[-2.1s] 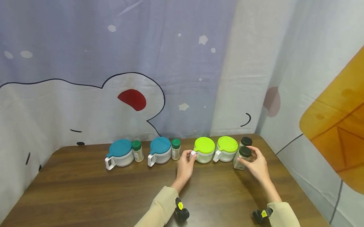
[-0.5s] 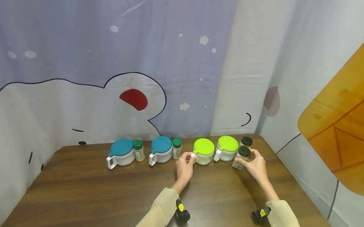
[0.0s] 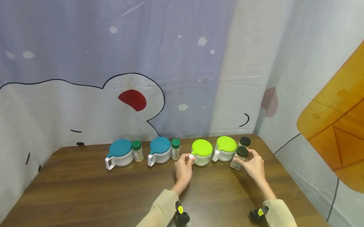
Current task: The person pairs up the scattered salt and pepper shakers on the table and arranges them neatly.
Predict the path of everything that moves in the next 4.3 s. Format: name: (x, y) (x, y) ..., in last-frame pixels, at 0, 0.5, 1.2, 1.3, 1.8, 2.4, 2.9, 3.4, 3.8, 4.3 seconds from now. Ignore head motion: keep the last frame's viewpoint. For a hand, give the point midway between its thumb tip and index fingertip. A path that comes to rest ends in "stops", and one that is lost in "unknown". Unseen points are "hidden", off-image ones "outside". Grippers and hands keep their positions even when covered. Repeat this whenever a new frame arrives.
white seasoning pot with lime-green lid: (202, 153) (201, 154) (198, 154) (198, 154) (195, 157) (190, 160) (185, 161) (179, 164) (174, 166) (169, 167)
glass shaker with black cap: (239, 158) (238, 159) (236, 160) (235, 160) (231, 161) (224, 160) (220, 161) (213, 163) (207, 164) (201, 163)
left hand: (191, 155) (190, 156) (187, 157) (186, 157) (182, 159) (176, 162) (171, 163) (165, 166) (159, 168) (154, 169)
right hand: (236, 154) (235, 154) (232, 154) (231, 155) (227, 155) (221, 156) (216, 157) (209, 158) (203, 159) (197, 160)

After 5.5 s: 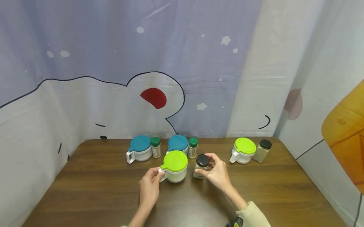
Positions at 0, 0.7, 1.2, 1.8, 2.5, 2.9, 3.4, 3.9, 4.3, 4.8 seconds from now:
white seasoning pot with lime-green lid: (176, 166) (169, 166) (164, 167) (158, 167) (151, 169) (146, 170) (141, 171) (139, 171) stops
glass shaker with black cap: (201, 166) (193, 165) (188, 165) (182, 164) (175, 163) (171, 164) (165, 165) (162, 165) (160, 165) (157, 165)
left hand: (161, 169) (154, 168) (149, 169) (142, 170) (136, 172) (131, 173) (126, 174) (124, 175) stops
right hand: (197, 163) (189, 162) (183, 162) (177, 161) (171, 160) (166, 161) (161, 162) (158, 162) (155, 161) (153, 161)

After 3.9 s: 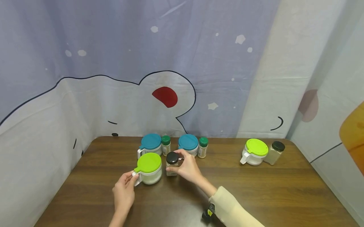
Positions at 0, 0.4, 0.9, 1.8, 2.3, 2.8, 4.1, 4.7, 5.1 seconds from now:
left hand: (135, 172) (134, 171) (133, 171) (133, 170) (133, 168) (134, 167) (134, 166) stops

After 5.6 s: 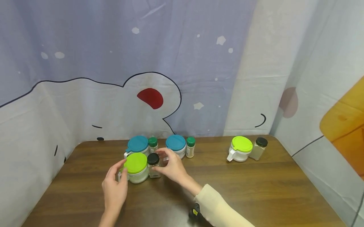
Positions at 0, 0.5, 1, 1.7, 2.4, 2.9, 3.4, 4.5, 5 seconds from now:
left hand: (125, 163) (136, 160) (149, 156) (167, 155) (179, 154) (181, 151) (187, 150) (203, 148) (206, 148)
right hand: (153, 159) (161, 157) (168, 155) (182, 153) (198, 154) (209, 151) (219, 149) (235, 142) (242, 141)

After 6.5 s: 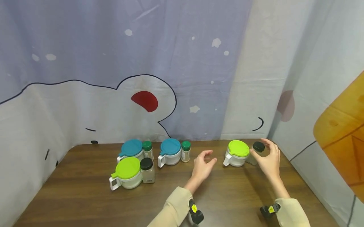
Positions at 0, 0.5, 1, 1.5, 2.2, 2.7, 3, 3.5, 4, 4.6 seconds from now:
left hand: (212, 154) (214, 153) (220, 153) (225, 155) (226, 157) (225, 157) (221, 156) (224, 155) stops
right hand: (253, 144) (255, 145) (254, 146) (255, 147) (254, 147) (253, 150) (252, 150) stops

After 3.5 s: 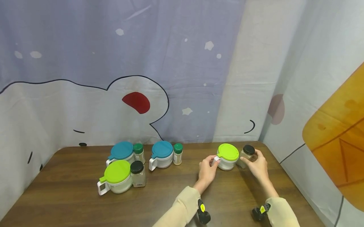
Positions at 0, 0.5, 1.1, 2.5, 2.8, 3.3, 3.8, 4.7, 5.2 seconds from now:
white seasoning pot with lime-green lid: (227, 156) (227, 157) (227, 157) (224, 160) (223, 159) (219, 159) (215, 161) (203, 163) (199, 164)
glass shaker with black cap: (246, 156) (246, 156) (245, 157) (243, 158) (242, 158) (239, 159) (235, 158) (228, 159) (224, 160)
left hand: (216, 157) (217, 158) (217, 158) (213, 161) (212, 160) (208, 161) (204, 162) (192, 165) (188, 167)
right hand: (243, 152) (243, 154) (242, 154) (240, 155) (239, 155) (236, 155) (232, 156) (225, 156) (220, 157)

